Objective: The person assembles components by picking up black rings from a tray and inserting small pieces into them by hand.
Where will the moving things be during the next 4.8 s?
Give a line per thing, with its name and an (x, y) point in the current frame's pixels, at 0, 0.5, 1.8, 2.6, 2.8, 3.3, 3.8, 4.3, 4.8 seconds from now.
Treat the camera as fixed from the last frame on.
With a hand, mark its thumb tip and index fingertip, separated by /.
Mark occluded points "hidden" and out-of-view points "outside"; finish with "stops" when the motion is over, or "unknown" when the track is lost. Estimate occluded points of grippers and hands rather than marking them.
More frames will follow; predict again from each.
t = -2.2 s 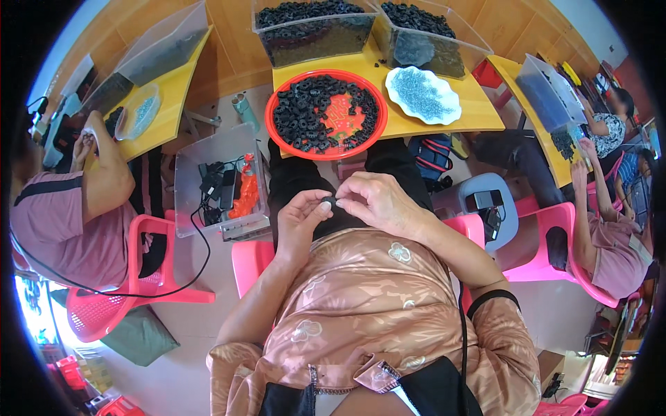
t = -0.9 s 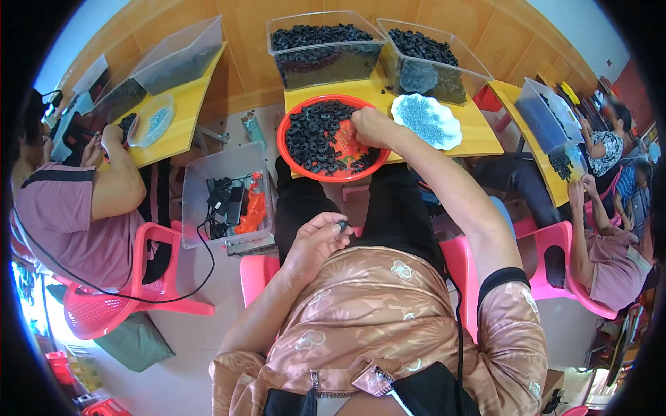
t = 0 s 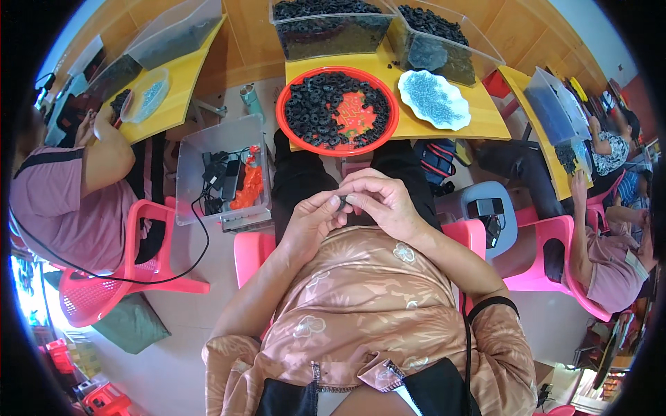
small black plastic ring: (341, 201) (348, 205) (361, 216) (369, 201) (365, 191) (352, 197) (350, 202) (348, 203) (491, 120)
left hand: (333, 199)/(345, 195) (343, 206)/(350, 202) (355, 219)/(352, 211) (362, 205)/(359, 200) (361, 199)/(357, 190) (349, 201)/(349, 190) (350, 205)/(350, 194) (350, 209)/(348, 195) (338, 195)/(345, 192)
right hand: (351, 196)/(343, 192) (362, 205)/(355, 197) (368, 214)/(366, 215) (374, 201)/(370, 202) (368, 202)/(365, 190) (354, 212)/(357, 191) (353, 216)/(353, 197) (353, 222)/(353, 203) (473, 114)/(497, 87)

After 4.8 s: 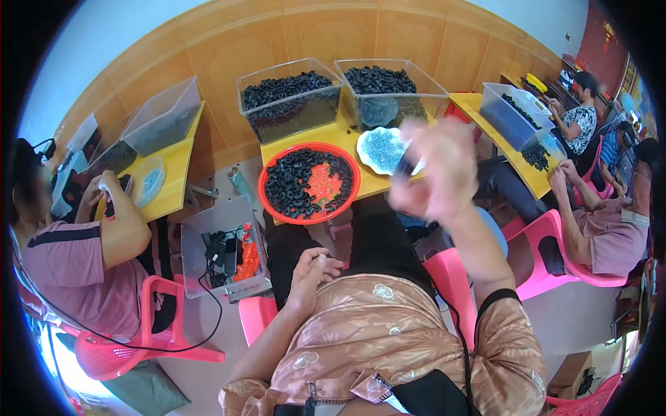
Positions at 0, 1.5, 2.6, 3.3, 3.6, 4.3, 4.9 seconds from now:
bunch of small metal springs: hidden (383, 146) (404, 134) (378, 128) (327, 163) (321, 180) (321, 180)
right hand: (394, 165)/(401, 138) (380, 149)/(389, 145) (409, 119)/(400, 123) (370, 109)/(375, 119) (321, 141)/(318, 143) (317, 167)/(317, 163) (313, 200)/(317, 195)

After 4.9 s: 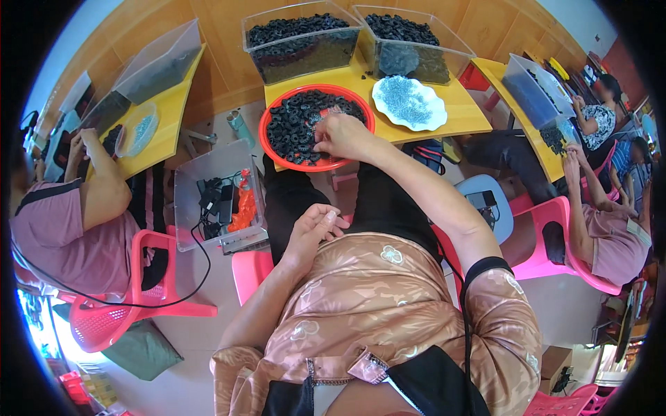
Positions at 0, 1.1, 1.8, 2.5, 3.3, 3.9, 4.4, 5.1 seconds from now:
left hand: (330, 212)/(339, 213) (331, 126)/(329, 122) (321, 129)/(317, 124) (333, 142)/(328, 134) (332, 126)/(327, 117) outside outside outside
right hand: (319, 146)/(325, 141) (342, 117)/(337, 128) (352, 116)/(349, 117) (350, 138)/(352, 139) (338, 124)/(336, 108) (351, 127)/(350, 126) (391, 126)/(388, 129) (402, 119)/(399, 123)

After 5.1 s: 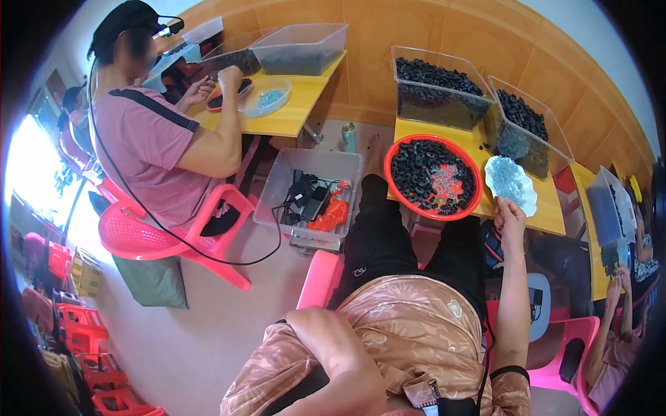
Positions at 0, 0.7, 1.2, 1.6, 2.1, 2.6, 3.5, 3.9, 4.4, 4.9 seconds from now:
left hand: outside outside outside outside outside outside/(201, 414) (435, 167)/(423, 140) (304, 312)/(271, 227) outside outside

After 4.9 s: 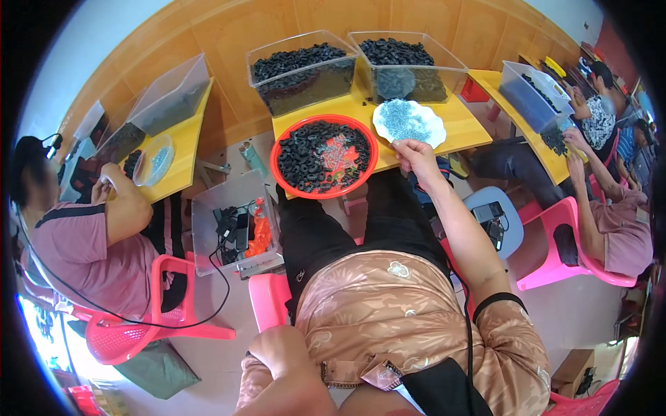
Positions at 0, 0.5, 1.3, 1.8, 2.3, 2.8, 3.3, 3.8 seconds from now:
left hand: outside outside outside (161, 403)/(100, 368) (269, 159)/(259, 141) (210, 215)/(192, 184) unknown

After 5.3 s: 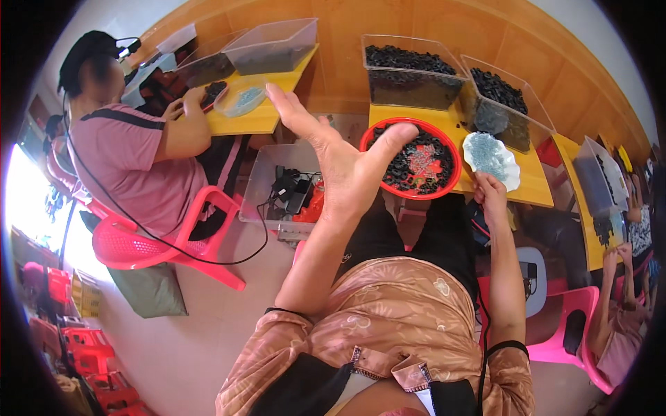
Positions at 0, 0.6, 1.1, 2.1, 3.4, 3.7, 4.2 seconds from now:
left hand: (392, 123)/(276, 84) (397, 145)/(366, 91) (345, 131)/(308, 156) (318, 289)/(327, 270) (294, 328)/(302, 303) (294, 320)/(301, 296) (298, 315)/(302, 299)
right hand: (478, 172)/(475, 179) (478, 173)/(472, 177) (478, 172)/(473, 179) (483, 184)/(475, 187) (453, 238)/(458, 243) (450, 236)/(455, 240) (449, 235)/(455, 236)

